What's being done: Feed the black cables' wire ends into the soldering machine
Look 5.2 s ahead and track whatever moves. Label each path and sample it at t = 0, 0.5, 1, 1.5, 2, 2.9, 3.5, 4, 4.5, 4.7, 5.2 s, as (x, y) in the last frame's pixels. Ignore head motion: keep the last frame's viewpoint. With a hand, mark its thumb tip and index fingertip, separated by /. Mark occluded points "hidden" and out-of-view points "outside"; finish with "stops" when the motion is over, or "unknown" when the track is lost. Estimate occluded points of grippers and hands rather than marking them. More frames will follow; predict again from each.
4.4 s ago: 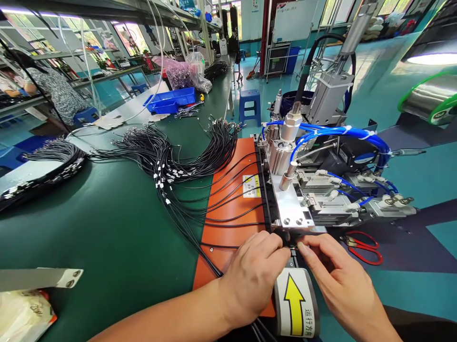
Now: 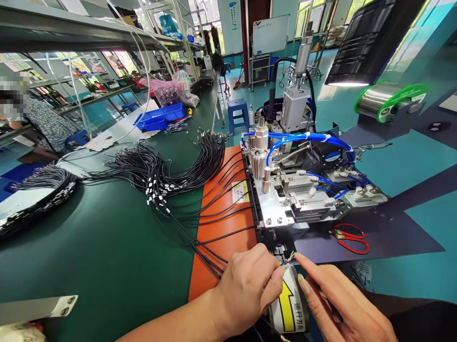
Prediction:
left hand: (280, 270)/(277, 279) (279, 268)/(277, 276) (279, 268)/(278, 276) (283, 274)/(280, 278) (283, 281)/(293, 269) (286, 273)/(289, 272) (280, 269)/(286, 274) (280, 271)/(287, 277) (280, 273)/(287, 273) (276, 270)/(288, 257) (274, 260)/(280, 253)
right hand: (307, 293)/(296, 260) (305, 281)/(297, 271) (304, 270)/(301, 270) (302, 269)/(300, 268) (305, 273)/(299, 271) (304, 272)/(295, 266) (308, 269)/(297, 260) (300, 269)/(297, 278) (298, 259)/(298, 278) (295, 249)/(293, 263) (288, 240)/(288, 252)

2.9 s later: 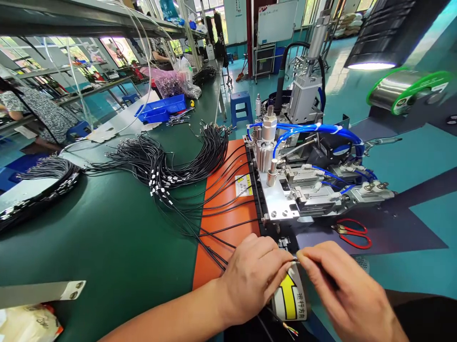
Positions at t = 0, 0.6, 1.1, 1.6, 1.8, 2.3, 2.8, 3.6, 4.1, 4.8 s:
small bunch of black cables: (216, 258) (219, 257) (219, 257) (220, 256) (218, 255) (215, 250) stops
left hand: (291, 265)/(293, 264) (285, 260)/(291, 266) (285, 263)/(292, 268) (286, 264)/(292, 265) (281, 261)/(294, 250) (279, 251)/(285, 245) (275, 249)/(284, 243) stops
right hand: (309, 265)/(300, 259) (314, 261)/(301, 252) (305, 261)/(302, 270) (303, 252)/(302, 270) (300, 242)/(297, 255) (293, 233)/(292, 245) stops

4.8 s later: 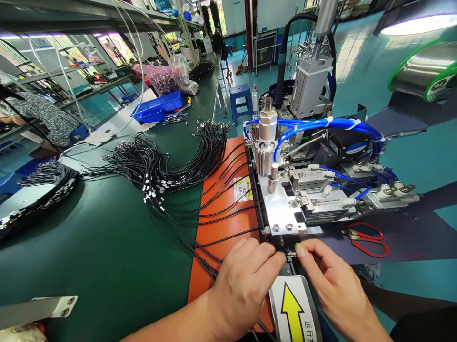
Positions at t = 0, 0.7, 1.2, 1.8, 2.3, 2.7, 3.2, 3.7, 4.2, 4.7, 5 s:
left hand: (278, 268)/(286, 260) (280, 270)/(286, 262) (281, 272)/(287, 263) (282, 271)/(289, 262) (281, 271)/(289, 262) (279, 271)/(289, 261) (279, 270)/(288, 264) (279, 270)/(287, 265) (278, 269)/(287, 262) (274, 273)/(285, 265) (270, 269)/(280, 267)
right hand: (297, 247)/(297, 261) (297, 247)/(297, 260) (296, 250)/(296, 261) (300, 248)/(295, 257) (301, 262)/(299, 264) (303, 258)/(303, 266) (302, 262)/(290, 254) (301, 255)/(295, 254) (300, 252)/(298, 261) (299, 250)/(294, 253) (297, 249)/(296, 262)

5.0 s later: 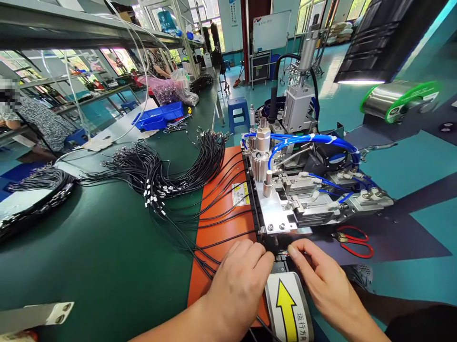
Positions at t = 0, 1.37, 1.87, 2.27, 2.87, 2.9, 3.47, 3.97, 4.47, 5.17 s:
black cable: (212, 258) (227, 253) stops
small bunch of black cables: (207, 270) (217, 273) stops
left hand: (265, 267)/(275, 265) (293, 293)/(299, 287) (287, 272)/(292, 269) (285, 273)/(291, 271) stops

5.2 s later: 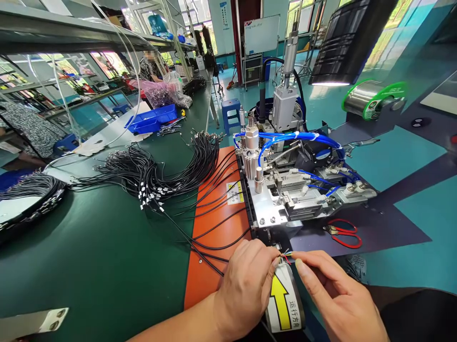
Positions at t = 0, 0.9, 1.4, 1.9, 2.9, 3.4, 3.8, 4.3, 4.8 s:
left hand: (275, 262)/(281, 264) (275, 264)/(281, 266) (275, 263)/(281, 265) (274, 262)/(281, 264) (274, 260)/(281, 257) (277, 266)/(286, 269) (278, 267)/(286, 267) (274, 264)/(283, 258) (256, 259)/(272, 253)
right hand: (297, 269)/(289, 257) (296, 268)/(289, 259) (298, 258)/(291, 250) (291, 255)/(283, 251) (285, 254)/(284, 256) (284, 252)/(283, 259) (301, 247)/(296, 251) (290, 245)/(290, 260) (282, 240)/(279, 248)

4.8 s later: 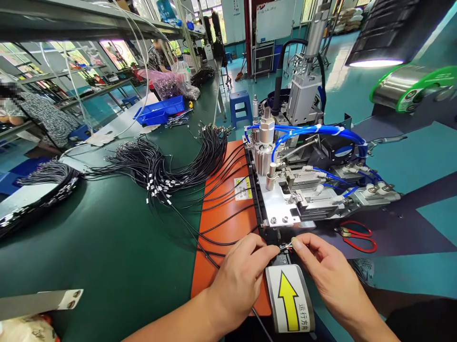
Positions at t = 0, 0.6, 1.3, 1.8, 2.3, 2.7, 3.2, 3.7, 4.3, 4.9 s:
right hand: (293, 240)/(288, 248) (292, 240)/(287, 246) (292, 240)/(288, 246) (293, 239)/(286, 246) (293, 240)/(285, 244) (293, 241)/(288, 247) (293, 242)/(290, 248) (293, 242)/(286, 244) (289, 249)/(289, 263) (295, 248)/(294, 256)

